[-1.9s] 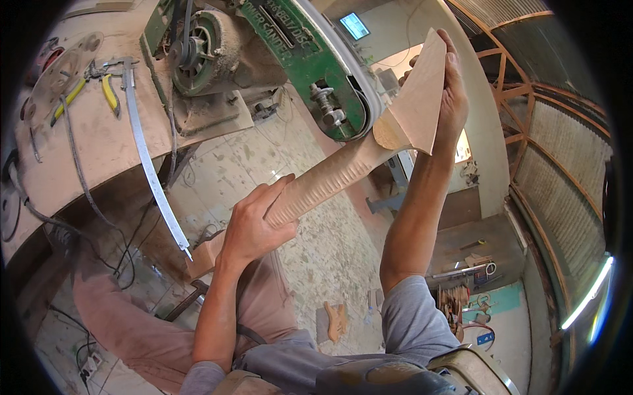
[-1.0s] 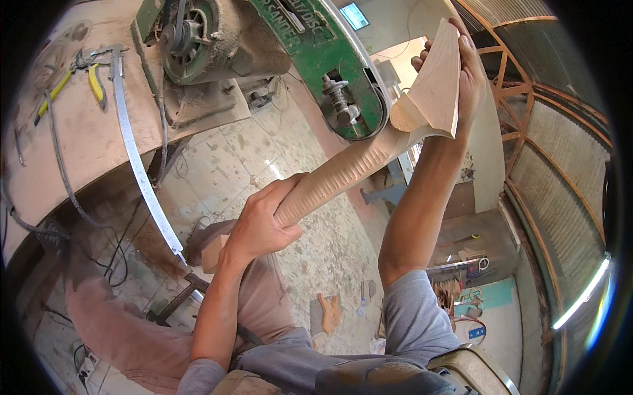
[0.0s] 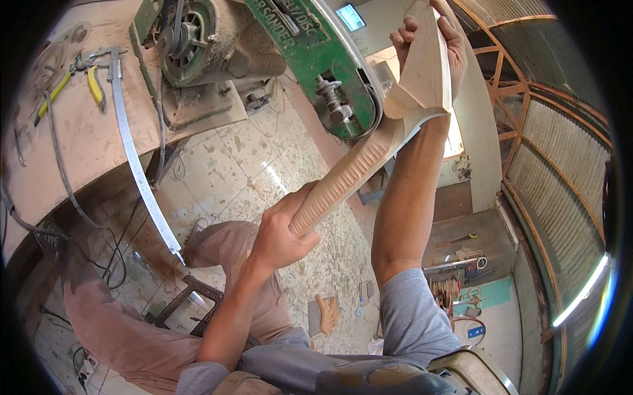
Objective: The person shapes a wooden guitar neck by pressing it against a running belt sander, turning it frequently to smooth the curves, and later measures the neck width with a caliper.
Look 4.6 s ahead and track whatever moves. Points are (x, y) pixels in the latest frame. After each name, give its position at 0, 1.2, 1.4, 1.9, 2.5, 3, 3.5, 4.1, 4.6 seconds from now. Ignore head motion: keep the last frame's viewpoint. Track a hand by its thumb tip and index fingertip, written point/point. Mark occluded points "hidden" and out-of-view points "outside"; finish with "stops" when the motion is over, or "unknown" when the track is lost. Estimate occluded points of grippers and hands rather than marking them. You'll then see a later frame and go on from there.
wooden guitar neck: (334, 188) (340, 172) (340, 173) (339, 169) (333, 171) (338, 181) (338, 214) (331, 230) (265, 237)
left hand: (311, 227)/(313, 181) (307, 216)/(319, 196) (307, 219)/(332, 194) (307, 215)/(314, 190) (296, 213)/(302, 186) (311, 224)/(331, 203) (319, 244)/(321, 208) (314, 251)/(307, 224) (274, 255)/(242, 238)
right hand: (445, 24)/(434, 4) (446, 32)/(442, 23) (452, 35)/(455, 35) (438, 35)/(439, 21) (445, 40)/(441, 19) (430, 50)/(450, 52) (415, 187)/(387, 159) (373, 222)/(346, 205) (314, 227)/(270, 210)

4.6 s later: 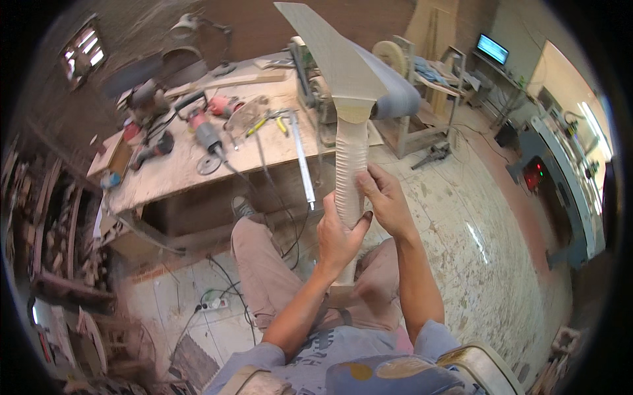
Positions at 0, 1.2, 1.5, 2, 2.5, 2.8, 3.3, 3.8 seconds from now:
wooden guitar neck: (348, 188) (237, 204) (261, 214) (286, 236) (286, 233) (289, 237) (280, 240) (244, 279)
long steel caliper: (302, 160) (348, 163) (333, 182) (335, 186) (332, 192) (336, 192) (329, 193) (293, 248)
left hand: (366, 215)/(341, 193) (251, 242)/(253, 209) (270, 262)/(275, 225) (283, 282)/(295, 243) (282, 275)/(285, 238) (282, 278)/(283, 246) (272, 275)/(275, 248) (260, 275)/(253, 261)
right hand: (362, 173)/(348, 170) (342, 165)/(336, 163) (319, 186)/(318, 166) (330, 189)/(314, 183) (329, 199)/(316, 187) (331, 198)/(331, 198) (318, 209)/(313, 190) (272, 266)/(261, 250)

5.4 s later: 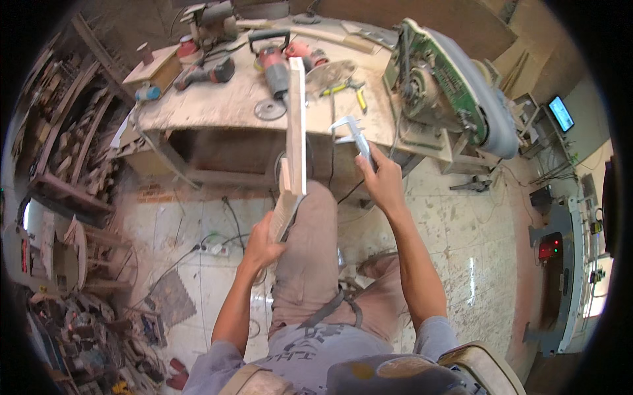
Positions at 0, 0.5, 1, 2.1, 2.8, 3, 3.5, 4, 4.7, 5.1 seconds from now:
wooden guitar neck: (288, 200) (308, 176) (500, 231) (486, 191) (485, 191) (475, 193) (478, 194) (479, 196) (486, 194) (479, 195)
long steel caliper: (370, 161) (376, 140) (381, 125) stops
left hand: (285, 242)/(280, 219) (310, 216)/(296, 196) (470, 253)/(469, 226) (458, 222)/(466, 210) (456, 224)/(466, 212) (451, 224)/(457, 211) (455, 224)/(461, 212) (455, 223)/(460, 213) (463, 229)/(472, 220) (454, 225)/(457, 212)
right hand: (359, 162)/(361, 151) (394, 85)/(371, 82) unknown

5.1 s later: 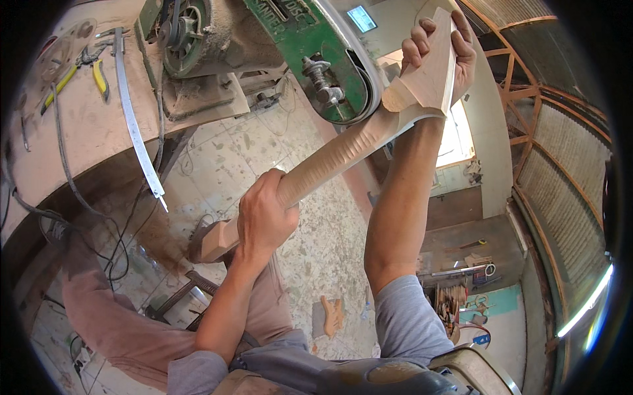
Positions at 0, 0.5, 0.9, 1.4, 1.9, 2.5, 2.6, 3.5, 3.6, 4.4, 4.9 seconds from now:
wooden guitar neck: (323, 166) (318, 168) (318, 165) (319, 160) (334, 152) (325, 157) (329, 158) (356, 206) (363, 209) (358, 210) (359, 204)
left hand: (287, 199)/(284, 181) (280, 201)/(278, 183) (282, 195)/(284, 180) (287, 194)/(290, 177) (296, 197)/(305, 181) (289, 198)/(291, 180) (296, 204)/(306, 185) (344, 232)/(332, 209) (342, 235)/(334, 211) (339, 243)/(327, 216) (338, 243)/(323, 215)
right hand: (462, 42)/(456, 14) (465, 44)/(458, 16) (462, 44)/(456, 19) (460, 46)/(459, 30) (451, 35)/(449, 22) (455, 37)/(449, 17) (453, 38)/(449, 27) (431, 181)/(409, 150) (413, 190)/(398, 162) (402, 189)/(387, 165) (405, 190)/(385, 161)

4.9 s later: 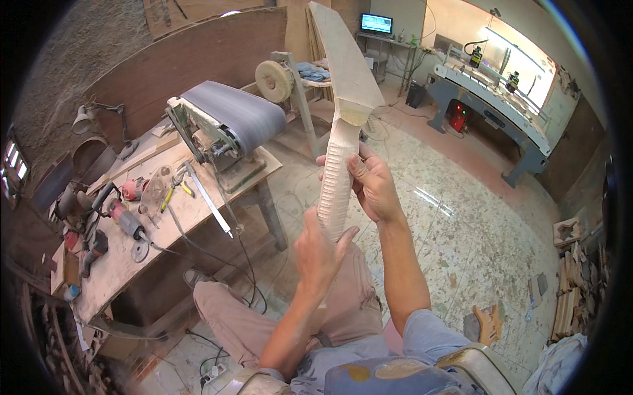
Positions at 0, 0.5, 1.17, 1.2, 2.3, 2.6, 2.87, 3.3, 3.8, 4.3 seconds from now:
wooden guitar neck: (336, 188) (331, 194) (302, 184) (300, 181) (299, 169) (287, 177) (291, 175) (299, 172) stops
left hand: (356, 230)/(320, 209) (342, 231)/(318, 213) (322, 221)/(311, 194) (320, 218)/(310, 194) (314, 197)/(307, 184) (306, 206)/(296, 194) (309, 202)/(301, 190) (311, 199)/(305, 186) (315, 196)/(313, 186) (314, 201)/(311, 189)
right hand: (352, 153)/(335, 143) (349, 159)/(326, 150) (272, 27)/(250, 44) (269, 29)/(251, 44) (268, 34)/(259, 41) (260, 38)/(239, 51) (262, 36)/(245, 47) (275, 29)/(266, 39) (260, 39)/(259, 47) (261, 37)/(258, 46)

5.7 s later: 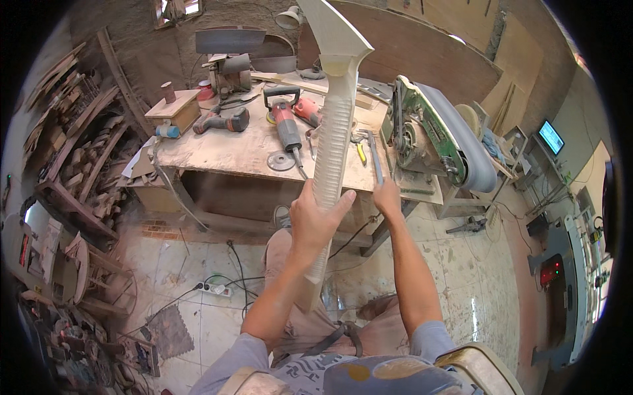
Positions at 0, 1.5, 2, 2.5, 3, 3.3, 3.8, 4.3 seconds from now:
wooden guitar neck: (329, 173) (338, 243) (338, 246) (329, 251) (296, 274) (270, 293) (274, 296) (276, 296)
long steel caliper: (378, 170) (399, 216) (402, 220) (392, 225) (348, 264) (339, 279) (342, 279) (345, 279)
left hand: (350, 194)/(329, 187) (328, 289)/(325, 267) (328, 289)/(326, 268) (311, 290)/(316, 271) (293, 292)/(295, 271) (290, 294)/(284, 273) (278, 282)/(283, 271) (285, 292)/(284, 276)
right hand: (376, 185)/(382, 183) (391, 212)/(382, 208) (398, 218)/(386, 213) (382, 226)/(379, 228) (331, 273)/(353, 265) (316, 292)/(340, 280) stops

